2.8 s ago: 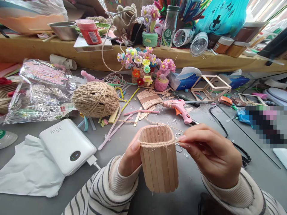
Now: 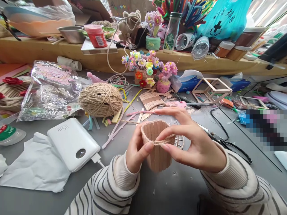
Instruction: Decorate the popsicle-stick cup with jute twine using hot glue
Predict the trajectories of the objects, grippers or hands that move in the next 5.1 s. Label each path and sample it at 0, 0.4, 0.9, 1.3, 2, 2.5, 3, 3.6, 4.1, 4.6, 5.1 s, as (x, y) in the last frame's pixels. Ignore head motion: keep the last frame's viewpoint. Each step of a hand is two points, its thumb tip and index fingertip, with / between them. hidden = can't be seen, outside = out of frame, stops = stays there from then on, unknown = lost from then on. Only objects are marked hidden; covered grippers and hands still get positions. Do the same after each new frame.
strand of jute twine: (159, 143) (158, 138) (156, 136) (156, 135) (157, 135) (157, 137) stops
left hand: (150, 141)/(152, 124) (150, 135)/(155, 125) (149, 133)/(154, 126) (148, 134)/(154, 126) (151, 133)/(154, 126) (153, 136)/(153, 125) (151, 136)/(152, 125) (152, 136)/(152, 125) (151, 135)/(152, 124) (150, 135)/(153, 125) (144, 136)/(154, 126)
right hand: (162, 145)/(159, 143) (161, 142)/(159, 141) (159, 139)/(158, 139) (159, 138)/(159, 138) (161, 133)/(158, 136) (157, 138)/(159, 140) (158, 139)/(158, 140) (158, 139)/(159, 141) (161, 137)/(158, 138) (161, 138)/(160, 139) (164, 139)/(163, 140)

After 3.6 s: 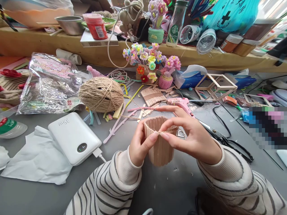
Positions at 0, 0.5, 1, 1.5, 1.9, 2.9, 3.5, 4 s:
left hand: (154, 132)/(154, 121) (153, 130)/(154, 120) (152, 131)/(155, 121) (145, 132)/(156, 122) (145, 132)/(156, 122) (147, 132)/(158, 123) (148, 131)/(158, 124) (151, 134)/(156, 122)
right hand: (161, 134)/(161, 136) (163, 133)/(161, 134) (164, 134)/(162, 135) (167, 134)/(165, 136) (166, 134)/(164, 136) (168, 136)/(166, 138) (167, 136)/(166, 137) (160, 139)/(163, 142)

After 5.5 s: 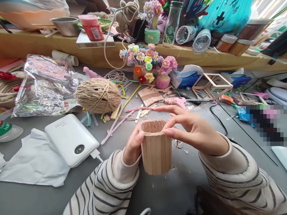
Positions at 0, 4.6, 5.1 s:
strand of jute twine: (156, 134) (146, 153) (146, 150)
right hand: (162, 133)/(163, 136) (162, 143)/(161, 143) (161, 139)/(158, 137)

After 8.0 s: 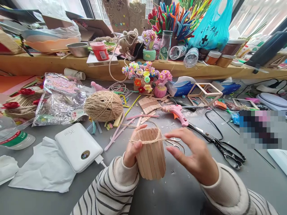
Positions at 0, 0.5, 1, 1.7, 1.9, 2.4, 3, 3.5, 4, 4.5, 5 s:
strand of jute twine: (156, 140) (156, 144) (157, 151) (154, 146) stops
pink hot glue gun: (175, 112) (175, 112) (175, 110) (187, 113) (195, 121) (193, 128) stops
left hand: (140, 140)/(146, 126) (149, 143)/(144, 122) (146, 151)/(143, 121) (144, 146)/(141, 121) stops
right hand: (170, 145)/(168, 139) (161, 146)/(162, 150) (172, 116)/(181, 118) (182, 119)/(190, 118) (186, 128)/(197, 134) (184, 134)/(192, 126) (183, 134)/(191, 128) (184, 134)/(191, 128) (185, 133)/(192, 131) (185, 134)/(191, 131) (187, 134)/(193, 132)

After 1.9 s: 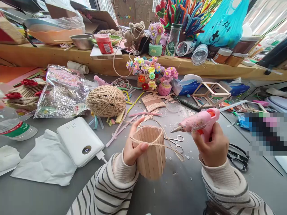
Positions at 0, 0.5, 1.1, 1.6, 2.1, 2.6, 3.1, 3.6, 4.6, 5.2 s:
pink hot glue gun: (202, 121) (199, 129) (197, 130) (197, 130) (198, 130) (199, 130) stops
right hand: (192, 128)/(202, 135) (189, 134)/(197, 126) (188, 135)/(196, 128) (189, 134)/(197, 128) (191, 133)/(198, 132) (190, 134)/(196, 132) (192, 134)/(199, 133) (192, 134)/(198, 133) (192, 133)/(198, 136) (192, 132)/(199, 136)

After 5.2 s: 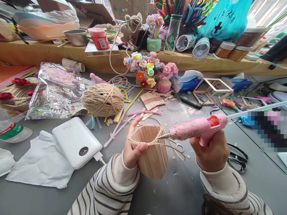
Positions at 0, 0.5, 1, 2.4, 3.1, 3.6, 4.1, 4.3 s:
left hand: (146, 144)/(142, 117) (146, 145)/(142, 117) (146, 144)/(142, 117) (143, 145)/(141, 117) (142, 145)/(141, 117) stops
right hand: (193, 132)/(201, 136) (194, 132)/(202, 138) (195, 131)/(201, 138) (197, 130)/(206, 140) (197, 130)/(204, 137) (196, 129)/(204, 137) (198, 128)/(205, 137) (199, 128)/(206, 135)

